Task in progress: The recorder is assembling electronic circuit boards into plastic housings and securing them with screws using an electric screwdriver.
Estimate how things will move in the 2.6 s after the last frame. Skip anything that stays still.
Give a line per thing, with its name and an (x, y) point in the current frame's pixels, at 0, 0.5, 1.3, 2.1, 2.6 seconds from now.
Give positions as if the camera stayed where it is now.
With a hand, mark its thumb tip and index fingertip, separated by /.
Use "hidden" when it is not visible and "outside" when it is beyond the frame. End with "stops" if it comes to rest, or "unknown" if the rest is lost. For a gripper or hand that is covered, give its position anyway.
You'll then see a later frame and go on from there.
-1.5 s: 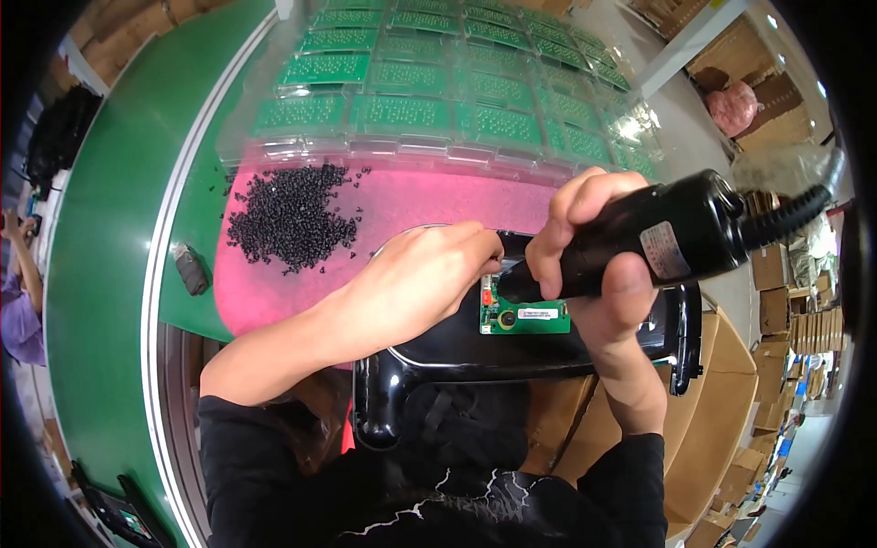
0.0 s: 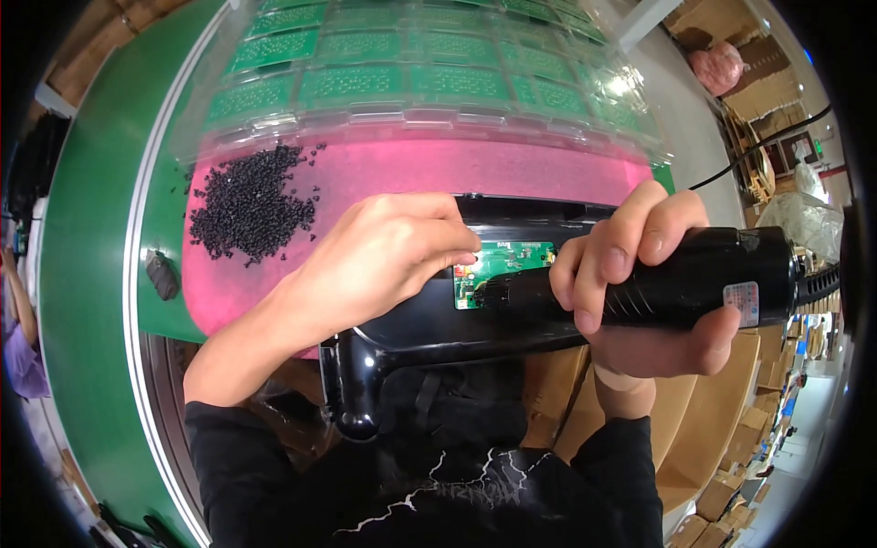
black electric screwdriver: (658, 278) (628, 307) (694, 324) (706, 281) (645, 181)
left hand: (464, 258)/(471, 244) (458, 246)/(450, 238) (473, 320)/(494, 243) (422, 191)/(434, 163) (423, 235)/(410, 216)
right hand: (745, 349)/(658, 248) (653, 450)/(559, 275) (791, 426)/(762, 304) (748, 323)/(670, 245) (701, 150)/(672, 147)

